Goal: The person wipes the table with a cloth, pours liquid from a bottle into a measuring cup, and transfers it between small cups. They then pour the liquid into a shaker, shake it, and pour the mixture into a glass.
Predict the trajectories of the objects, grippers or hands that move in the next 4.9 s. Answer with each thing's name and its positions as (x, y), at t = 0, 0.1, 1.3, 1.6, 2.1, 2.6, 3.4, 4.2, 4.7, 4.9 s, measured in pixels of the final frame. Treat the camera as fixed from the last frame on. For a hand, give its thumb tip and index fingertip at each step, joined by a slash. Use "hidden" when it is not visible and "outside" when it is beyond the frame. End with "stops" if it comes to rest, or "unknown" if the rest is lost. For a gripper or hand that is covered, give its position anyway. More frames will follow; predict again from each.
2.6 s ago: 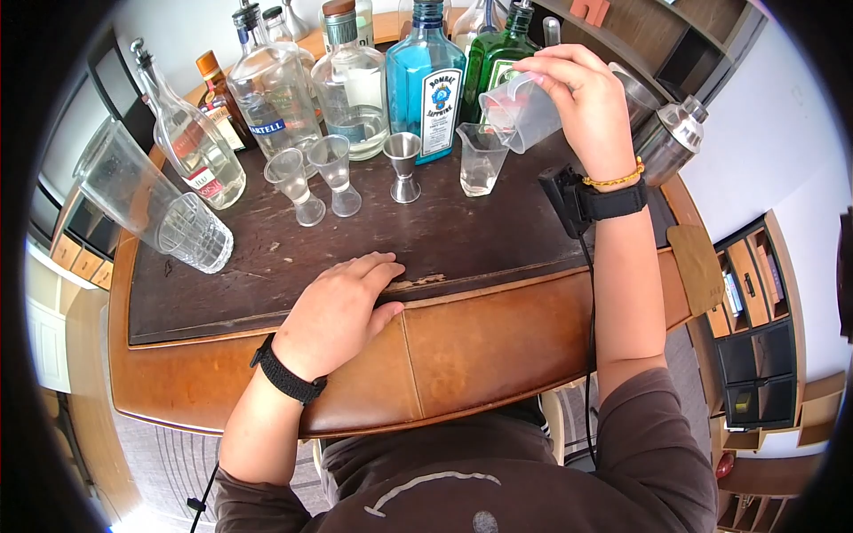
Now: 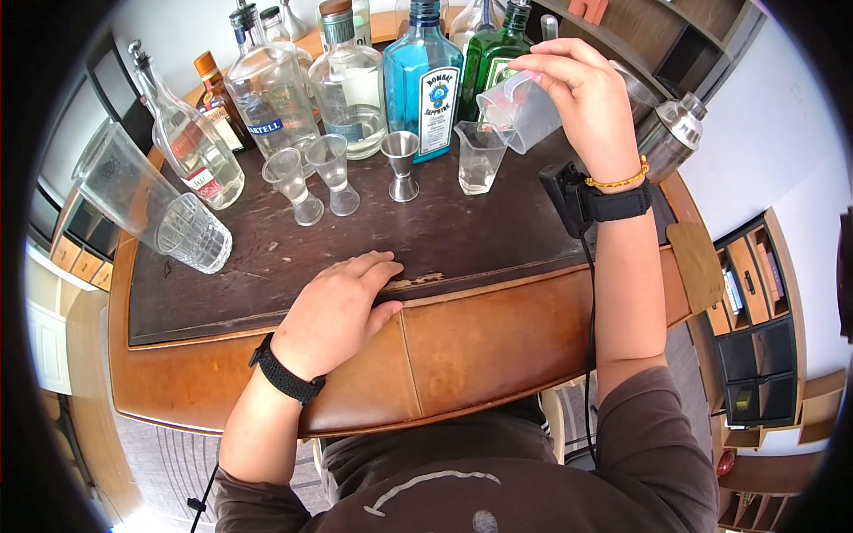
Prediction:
translucent plastic measuring cup with handle: hidden (521, 111) (557, 117) (561, 145) (549, 148) stops
small glass measuring cup with spout: (478, 159) (478, 159) (478, 159) (478, 159) (478, 159) (478, 159) (478, 159) (477, 156) (461, 151) (459, 147)

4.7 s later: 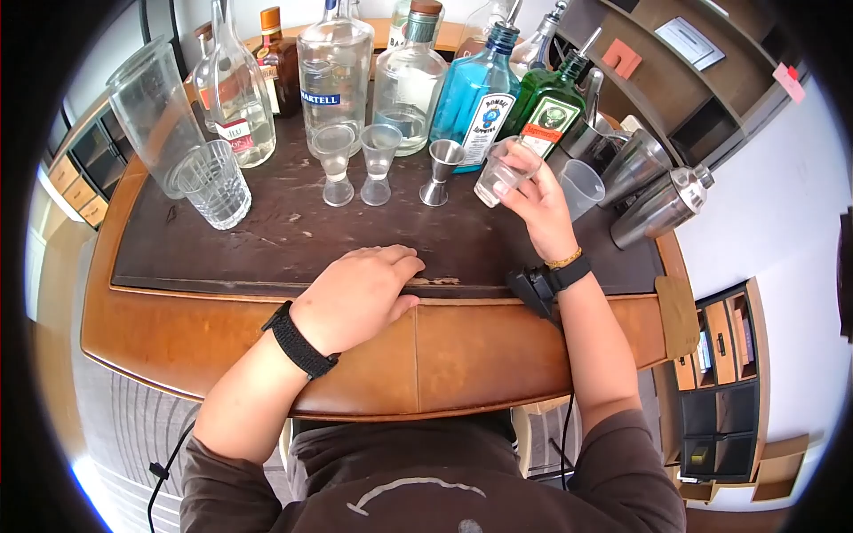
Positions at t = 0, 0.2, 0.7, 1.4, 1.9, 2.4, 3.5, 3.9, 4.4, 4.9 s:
small glass measuring cup with spout: (505, 172) (504, 168) (493, 158) (483, 146) (478, 142) (482, 140) (498, 134) (508, 155) (512, 173) (510, 185)
right hand: (497, 189)/(509, 143) (496, 179)/(510, 137) (483, 169)/(509, 135) (473, 160)/(494, 119) (470, 162)/(488, 118) (477, 161)/(491, 115) (486, 153)/(508, 110) (495, 164)/(528, 124) (504, 176)/(535, 142) (502, 190)/(542, 158)

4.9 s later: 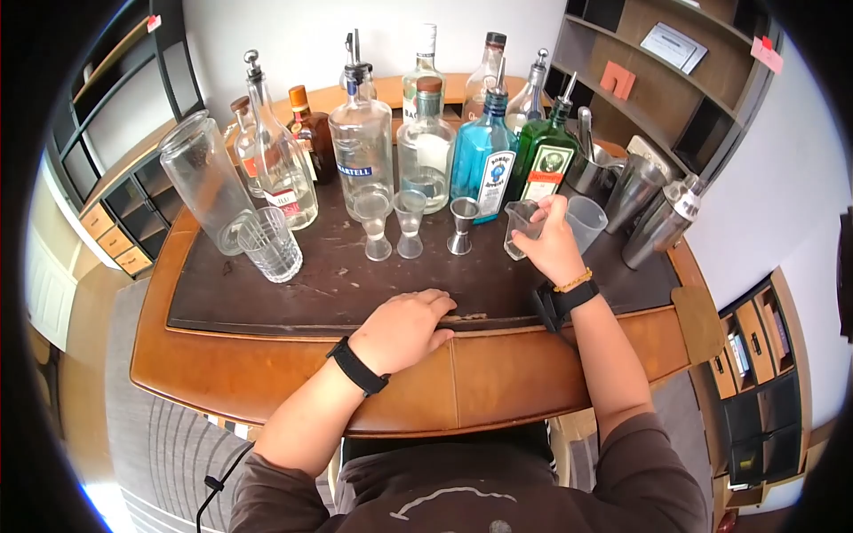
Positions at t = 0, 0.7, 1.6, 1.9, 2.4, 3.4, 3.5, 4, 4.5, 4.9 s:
steel jigger: (461, 225) (461, 225) (456, 225) (440, 213) (423, 200) (416, 192) (432, 204) (427, 243) stops
clear plastic jigger: (409, 224) (409, 224) (409, 224) (409, 224) (409, 224) (409, 224) (409, 224) (409, 224) (411, 222) (410, 202)
right hand: (515, 233)/(544, 201) (466, 235)/(475, 189) (449, 229)/(460, 219) (438, 217)/(448, 203) (438, 207)/(444, 177) (447, 199)/(448, 174) (446, 208)/(463, 185) (438, 220)/(467, 190) (401, 223)/(422, 189) (396, 207)/(417, 173)

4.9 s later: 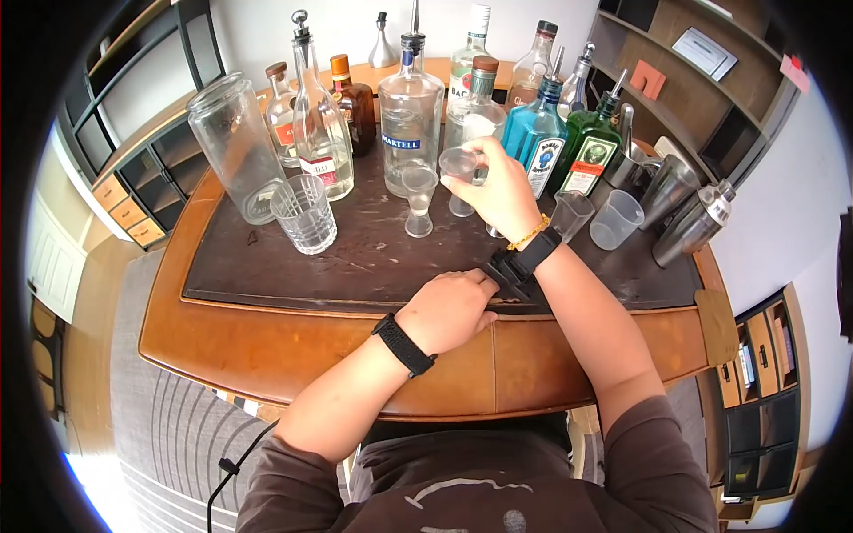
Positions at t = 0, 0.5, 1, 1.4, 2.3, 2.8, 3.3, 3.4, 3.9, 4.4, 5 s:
clear plastic jigger: (460, 179) (453, 170) (453, 165) (451, 163) (442, 156) (434, 152) (470, 153) (466, 167) (473, 206) (483, 208) (483, 208)
right hand: (446, 182)/(470, 150) (438, 183)/(449, 141) (435, 179)/(447, 131) (435, 184)/(440, 128) (438, 180)/(426, 127) (440, 174)/(414, 133) (454, 161)/(474, 106) (452, 168)/(475, 114) (465, 205)/(481, 163) (508, 225)/(528, 179) (530, 231)/(545, 201)

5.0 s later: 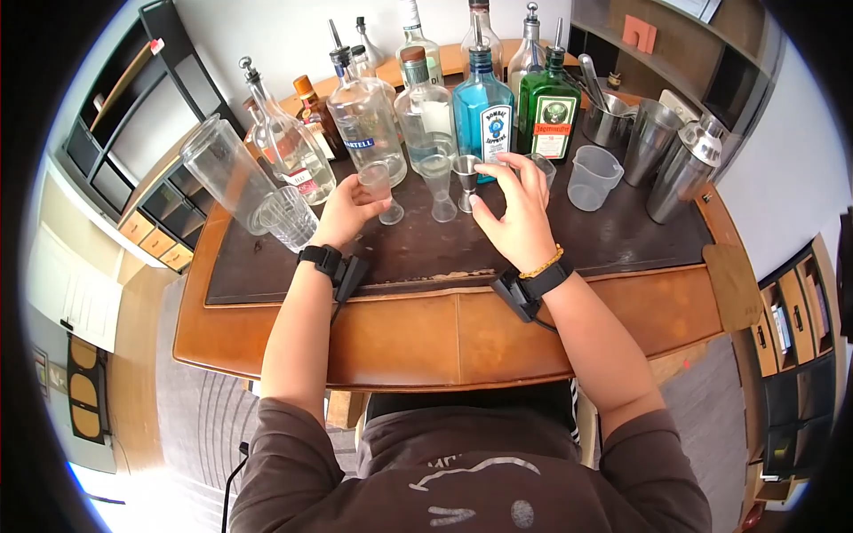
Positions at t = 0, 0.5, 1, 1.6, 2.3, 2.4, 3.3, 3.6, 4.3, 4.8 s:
clear plastic jigger: (381, 193) (337, 190) (284, 189) (252, 229) (256, 222) (257, 225) (298, 233) (337, 210) (410, 169) (422, 154)
open steel shaker tin: (649, 143) (649, 143) (649, 143) (649, 143) (649, 143) (641, 141) (503, 225) (484, 228) stops
right hand: (476, 202)/(481, 170) (476, 201)/(482, 170) (478, 200)/(481, 170) (538, 161)/(552, 133) (649, 119)/(652, 118) (653, 113)/(654, 114) (533, 224)/(540, 214) (504, 230)/(510, 222) (501, 228)/(502, 217) (503, 227)/(505, 214)

